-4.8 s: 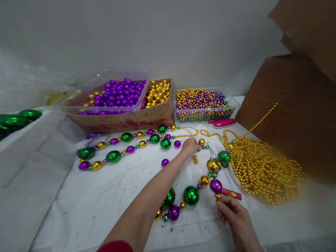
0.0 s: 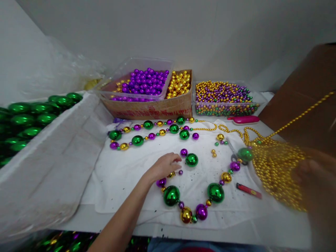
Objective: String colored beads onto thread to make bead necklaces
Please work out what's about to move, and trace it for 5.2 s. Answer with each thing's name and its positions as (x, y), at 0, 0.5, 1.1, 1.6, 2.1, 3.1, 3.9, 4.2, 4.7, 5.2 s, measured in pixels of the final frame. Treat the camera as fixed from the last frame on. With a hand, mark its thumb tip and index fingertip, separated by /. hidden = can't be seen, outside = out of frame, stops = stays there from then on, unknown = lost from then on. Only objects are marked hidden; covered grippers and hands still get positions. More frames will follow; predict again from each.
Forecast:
long beading needle: hidden (220, 159) (217, 166) (209, 178) (206, 184) (206, 179) (208, 179) (211, 177) (204, 144) (216, 133)
large green bead: (192, 160) (193, 159) (179, 142) (186, 149) (186, 150) (195, 156) (197, 157) (205, 165) (204, 154) (211, 171)
left hand: (181, 165)/(182, 163) (198, 162)/(195, 152) (173, 138)/(185, 138) (182, 148)/(185, 141) (184, 149)/(184, 144) (194, 156)/(190, 143) (193, 154)/(194, 147) (202, 163)/(203, 155) (202, 140)/(205, 141) (218, 145)/(221, 146)
right hand: (308, 158)/(308, 155) (238, 183)/(236, 181) (231, 187)/(228, 188) (226, 201)/(224, 202) (222, 205)/(221, 208) (216, 201)/(213, 199) (215, 200)/(213, 195) (216, 195)/(214, 192) (216, 162)/(215, 151) (214, 160)/(210, 157)

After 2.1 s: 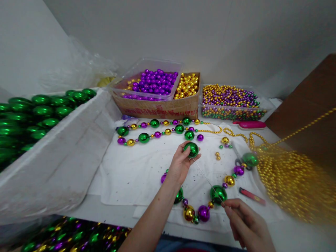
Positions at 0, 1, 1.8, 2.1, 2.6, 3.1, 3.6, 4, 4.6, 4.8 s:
long beading needle: (210, 184) (210, 180) (212, 179) (215, 178) (211, 144) (223, 135) (248, 123) (243, 148) (229, 169) (228, 168)
large green bead: (191, 150) (201, 156) (202, 157) (209, 166) (210, 155) (216, 171) (221, 178) stops
small gold bead: (218, 157) (218, 157) (218, 157) (218, 157) (218, 157) (218, 157) (218, 157) (215, 153) (210, 146) (210, 147)
left hand: (190, 148)/(190, 143) (200, 155)/(196, 142) (199, 154)/(200, 146) (208, 163)/(208, 155) (209, 140)/(213, 141) (225, 146)/(228, 147) (223, 153)/(226, 153) (223, 156)/(222, 156) (211, 146)/(215, 145) (210, 147)/(214, 146)
right hand: (226, 206)/(224, 209) (219, 201)/(216, 199) (218, 200)/(216, 197) (219, 196)/(217, 193) (222, 162)/(220, 152) (219, 161)/(215, 158) (260, 156)/(252, 154) (259, 176)/(251, 169) (252, 200)/(241, 190) (252, 199)/(242, 189)

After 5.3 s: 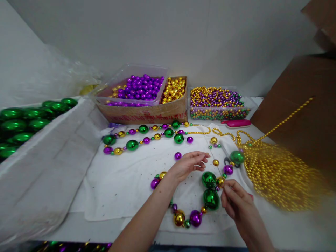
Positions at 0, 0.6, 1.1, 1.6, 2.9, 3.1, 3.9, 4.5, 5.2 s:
long beading needle: (216, 165) (210, 172) (209, 169) (198, 177) (203, 173) (211, 170) (215, 170) (211, 172) (212, 172)
medium purple bead: (178, 156) (178, 156) (180, 153) (182, 150) (200, 161) (212, 176) (216, 176) (213, 179) (215, 179)
small gold bead: (216, 162) (219, 188) (219, 188) (208, 192) (209, 184) (215, 187) (220, 186) (217, 189) (219, 190)
small green bead: (210, 147) (210, 147) (210, 147) (210, 147) (210, 147) (210, 147) (202, 144) (202, 148) (202, 148)
left hand: (203, 156)/(207, 157) (186, 141)/(187, 140) (186, 150)/(183, 150) (179, 147)/(184, 149) (192, 155)/(202, 156) (199, 149)/(203, 153) (202, 143)/(207, 145) (202, 147)/(204, 149) (201, 147)/(204, 148)
right hand: (225, 185)/(222, 189) (221, 195)/(218, 194) (222, 196)/(219, 196) (215, 205)/(211, 201) (212, 196)/(210, 192) (216, 196)/(215, 193) (224, 195)/(220, 194) (220, 198)/(217, 197) (223, 199)/(219, 198)

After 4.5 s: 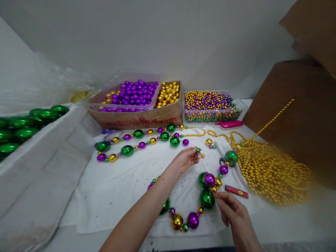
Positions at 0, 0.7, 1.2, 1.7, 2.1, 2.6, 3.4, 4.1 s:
long beading needle: (207, 173) (209, 173) (212, 171) (218, 167) (213, 171) (205, 175) (211, 174) (220, 170)
medium purple bead: (209, 180) (212, 180) (213, 176) (220, 174) (215, 177) (208, 181) (213, 180) (223, 181)
medium gold bead: (209, 142) (209, 142) (209, 142) (209, 137) (198, 144) (198, 150) (206, 155) (219, 160)
small gold bead: (214, 190) (216, 190) (217, 186) (222, 185) (217, 187) (212, 192) (217, 190) (224, 192)
small green bead: (198, 150) (198, 150) (207, 157) (218, 164) (211, 166) (204, 170) (209, 169) (220, 170)
left hand: (197, 149)/(200, 151) (197, 149)/(200, 150) (206, 155)/(208, 157) (214, 141)/(211, 137) (199, 141)/(200, 140) (197, 149)/(197, 144) (208, 157)/(204, 143) (212, 146)/(212, 143)
right hand: (217, 198)/(214, 197) (219, 199)/(216, 198) (220, 195)/(217, 194) (225, 194)/(221, 192) (219, 196)/(216, 197) (215, 201)/(212, 202) (218, 198)/(216, 201) (224, 197)/(223, 201)

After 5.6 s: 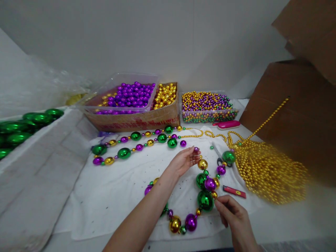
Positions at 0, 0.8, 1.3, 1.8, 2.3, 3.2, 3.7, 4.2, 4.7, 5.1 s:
long beading needle: (207, 176) (207, 177) (207, 177) (202, 168) (177, 136) (248, 89) (273, 103) (220, 141) (193, 181) (189, 184)
unfinished large-bead necklace: (205, 200) (205, 200) (205, 200) (205, 200) (201, 206) (201, 205) (203, 201) stops
large green bead: (201, 181) (201, 181) (201, 181) (201, 181) (188, 173) (168, 187) (169, 189) (174, 193) stops
large green bead: (172, 143) (172, 143) (172, 143) (172, 143) (172, 143) (172, 143) (172, 143) (173, 141) (175, 155) (177, 157)
medium purple bead: (210, 185) (210, 185) (210, 185) (206, 176) (180, 165) (170, 180) (175, 192) (184, 185) stops
medium gold bead: (203, 165) (202, 165) (202, 164) (197, 158) (186, 164) (158, 173) (175, 176) (188, 173) stops
small gold bead: (214, 195) (214, 195) (214, 194) (210, 185) (200, 186) (175, 186) (180, 190) (184, 193) stops
small green bead: (206, 173) (206, 173) (205, 173) (201, 166) (190, 169) (162, 176) (174, 176) (182, 176) stops
small purple bead: (196, 149) (195, 150) (197, 152) (193, 148) (184, 163) hidden hidden hidden hidden hidden
left hand: (195, 148)/(198, 150) (194, 148)/(197, 151) (196, 150)/(199, 152) (193, 144)/(191, 144) (179, 105)/(175, 108) (170, 156)/(170, 162) (179, 149)/(180, 149) (175, 137)/(175, 140) (168, 152)/(174, 152) (168, 154)/(172, 155)
right hand: (216, 201)/(215, 207) (216, 202)/(216, 207) (215, 201)/(215, 207) (212, 191)/(214, 186) (180, 144)/(177, 138) (236, 108)/(234, 110) (258, 134)/(249, 136) (223, 167)/(219, 160) (206, 209)/(205, 206) (204, 212)/(201, 210)

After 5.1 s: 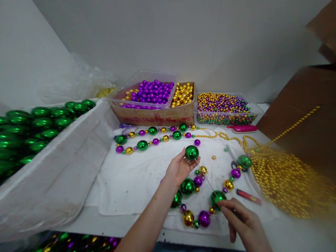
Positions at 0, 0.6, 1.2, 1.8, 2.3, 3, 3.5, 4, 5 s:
long beading needle: (206, 179) (211, 181) (212, 175) (234, 132) (271, 139) (229, 170) (229, 169) (230, 169) (223, 172)
large green bead: (192, 153) (203, 162) (208, 166) (216, 179) stops
medium purple bead: (197, 142) (197, 142) (197, 142) (197, 142) (197, 142) (197, 142) (197, 142) (198, 141) (208, 149)
small gold bead: (214, 157) (214, 157) (214, 157) (214, 157) (215, 155) (217, 150) (219, 150) (239, 183) (235, 191)
left hand: (186, 149)/(190, 151) (196, 160)/(200, 151) (201, 148)/(208, 152) (220, 121)/(230, 122) (216, 155)/(217, 154) (216, 150)/(219, 150) (220, 151)/(220, 150) (204, 142)/(202, 138) (208, 146)/(212, 148)
right hand: (222, 207)/(218, 206) (221, 203)/(218, 203) (215, 176)/(217, 174) (240, 146)/(234, 149) (268, 171)/(259, 170) (243, 193)/(236, 187) (241, 189)/(236, 186) (242, 187)/(239, 192) (236, 192)/(233, 194)

